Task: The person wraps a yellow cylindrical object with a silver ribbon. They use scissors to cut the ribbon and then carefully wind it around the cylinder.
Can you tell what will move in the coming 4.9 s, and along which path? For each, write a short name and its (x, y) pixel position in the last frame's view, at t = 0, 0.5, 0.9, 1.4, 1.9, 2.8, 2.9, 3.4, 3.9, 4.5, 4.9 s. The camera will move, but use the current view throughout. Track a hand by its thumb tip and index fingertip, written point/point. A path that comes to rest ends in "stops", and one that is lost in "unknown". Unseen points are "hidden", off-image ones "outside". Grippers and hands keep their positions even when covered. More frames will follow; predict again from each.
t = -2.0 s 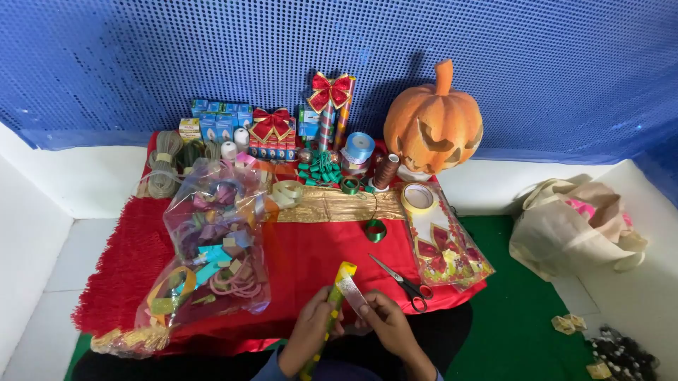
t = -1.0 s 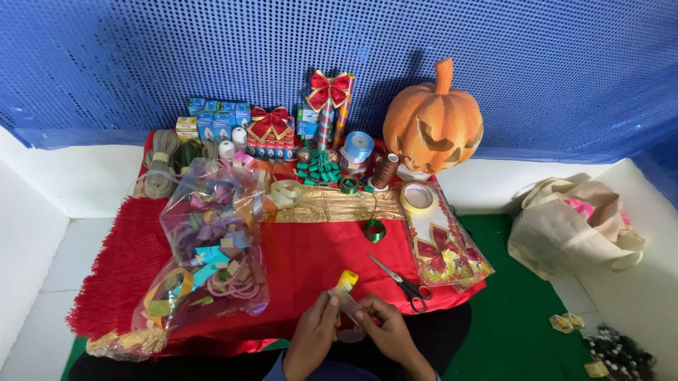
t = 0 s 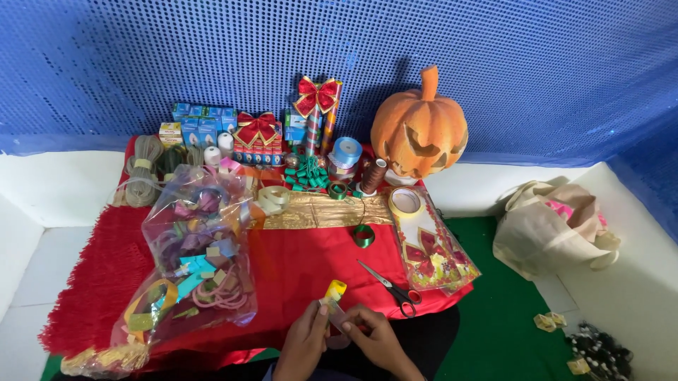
yellow cylinder with green stripes: (331, 297) (321, 299) (316, 305) (300, 308) (304, 309) (303, 311) (303, 312) (302, 312) (298, 313) (295, 313) (293, 309)
silver ribbon: (337, 314) (331, 317) (324, 323) (333, 304) (324, 313) (322, 318) (322, 319) (322, 319) (318, 321) (315, 320) (313, 313)
black-handled scissors: (393, 289) (393, 289) (393, 289) (393, 289) (393, 289) (396, 289) (395, 290) (393, 289) (394, 305) (417, 284) (389, 297)
left hand: (324, 307)/(330, 324) (315, 307)/(322, 324) (326, 315)/(322, 321) (325, 318)/(317, 306) (324, 317)/(321, 309) (326, 312)/(326, 311) (325, 313)/(325, 311) (324, 315)/(324, 315) (320, 317)/(319, 318) (316, 316)/(316, 317) (314, 309)/(315, 310)
right hand: (343, 324)/(344, 326) (340, 327)/(339, 330) (324, 343)/(323, 343) (331, 331)/(326, 329) (322, 341)/(317, 340) (408, 311)/(406, 293) (409, 313)/(405, 293) (404, 310)/(407, 287) (404, 327)/(403, 311) (410, 300)/(417, 288) (381, 314)/(384, 304)

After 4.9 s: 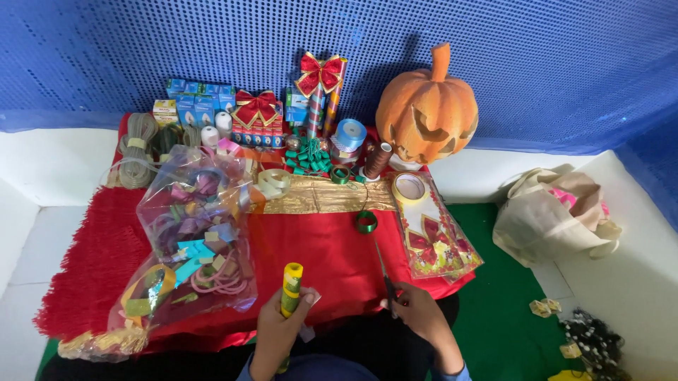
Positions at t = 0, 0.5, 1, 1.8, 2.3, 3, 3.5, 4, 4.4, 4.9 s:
yellow cylinder with green stripes: (290, 294) (298, 287) (301, 286) (307, 289) (306, 287) (308, 287) (306, 288) (301, 288) stops
silver ribbon: (310, 298) (318, 291) (320, 291) (326, 295) (325, 293) (327, 292) (325, 293) (321, 292) stops
black-handled scissors: (388, 284) (348, 318) (353, 328) (349, 325) (348, 324) (350, 327) (350, 324) (373, 284) (392, 278) (389, 280)
left hand: (312, 295)/(313, 295) (320, 290)/(318, 288) (323, 290)/(320, 289) (328, 292)/(326, 292) (327, 289)/(323, 297) (329, 291)/(326, 294) (327, 290)/(325, 294) (323, 289)/(321, 291) stops
right hand: (380, 300)/(382, 290) (350, 343)/(342, 324) (370, 368)/(340, 342) (352, 356)/(341, 343) (352, 350)/(342, 344) (369, 362)/(345, 348) (345, 349)/(346, 345) (375, 308)/(374, 286) (401, 301)/(408, 290) (389, 291)/(398, 280)

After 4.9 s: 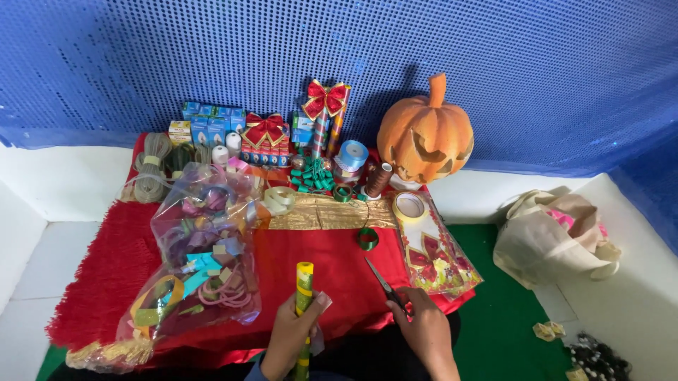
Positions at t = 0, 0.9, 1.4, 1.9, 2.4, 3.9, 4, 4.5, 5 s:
yellow cylinder with green stripes: (304, 303) (321, 301) (334, 300) (344, 302) (344, 305) (338, 313) (339, 314) stops
silver ribbon: (323, 302) (346, 307) (350, 308) (346, 314) (345, 316) stops
left hand: (325, 297)/(322, 302) (334, 305)/(334, 301) (335, 305)/(340, 314) (336, 310)/(344, 317) (334, 309)/(336, 331) (331, 307)/(344, 327) (331, 308)/(347, 324) (332, 309)/(349, 322) (333, 308)/(342, 335)
right hand: (390, 303)/(398, 292) (342, 318)/(343, 315) (358, 313)/(359, 308) (352, 312)/(354, 311) (350, 317)/(352, 314) (347, 322)/(348, 321) stops

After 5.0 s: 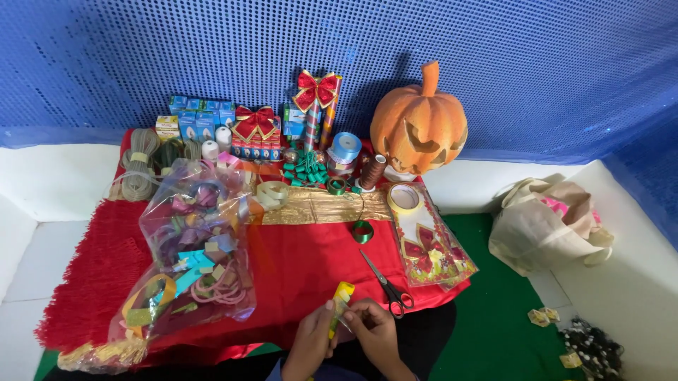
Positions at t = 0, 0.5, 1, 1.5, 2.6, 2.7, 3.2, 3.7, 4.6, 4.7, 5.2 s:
yellow cylinder with green stripes: (337, 311) (333, 322) (326, 332) (327, 332) (336, 325) (335, 326) (341, 321) (355, 307) stops
silver ribbon: (342, 312) (341, 315) (336, 317) (336, 314) (345, 308) (344, 309) (330, 304) (304, 309) stops
left hand: (330, 301)/(340, 327) (329, 299)/(341, 336) (323, 296)/(338, 335) (325, 297)/(343, 338) (335, 299)/(353, 337) (333, 298)/(351, 332) (341, 300)/(342, 313) (347, 308)/(347, 326) (346, 310)/(342, 318) stops
right hand: (346, 314)/(348, 315) (345, 317)/(348, 319) (344, 318)/(345, 320) (342, 316)/(343, 320) (348, 312)/(353, 316) (348, 311)/(352, 316) (347, 311)/(348, 308) (350, 316)/(350, 297) (352, 315)/(354, 298) stops

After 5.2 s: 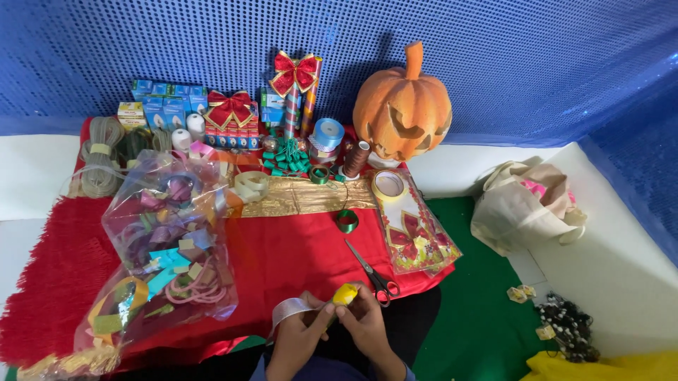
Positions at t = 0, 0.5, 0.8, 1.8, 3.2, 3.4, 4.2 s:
yellow cylinder with green stripes: (341, 301) (313, 269) (297, 285) (310, 338) (298, 337) stops
silver ribbon: (289, 307) (278, 270) (264, 281) (291, 317) (276, 326) stops
yellow tape roll: (389, 187) (389, 186) (386, 185) (327, 295) (317, 291) stops
left hand: (331, 305)/(327, 313) (322, 264)/(307, 268) (308, 279)/(299, 282) (337, 344)/(327, 333) (322, 336)/(308, 329) stops
right hand: (337, 307)/(341, 292) (387, 208)/(391, 196) (387, 199)/(388, 195) (342, 294)/(339, 292) (377, 297)/(385, 276) (374, 298)/(384, 278) (377, 312)/(378, 298)

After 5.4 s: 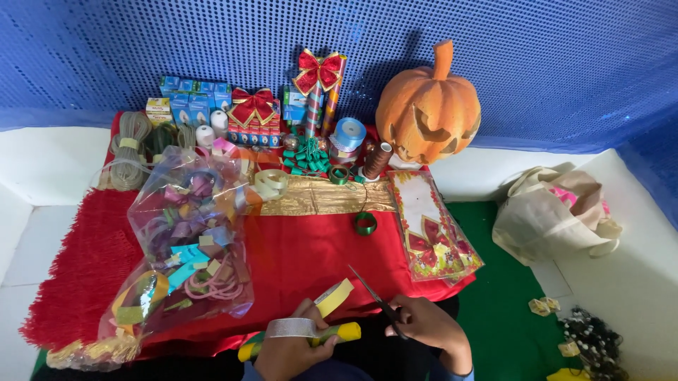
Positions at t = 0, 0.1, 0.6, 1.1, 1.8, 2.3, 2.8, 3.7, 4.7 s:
black-handled scissors: (385, 307) (384, 307) (384, 308) (410, 310) (388, 320) (397, 310) (369, 317) (384, 329) (377, 318)
right hand: (383, 330)/(386, 315) (383, 330)/(385, 316) (381, 332)/(385, 318) (418, 348)/(399, 314) (393, 348)/(386, 329) (403, 333)/(393, 322) (365, 337)/(365, 327) (389, 357)/(377, 339) (381, 341)/(375, 332)

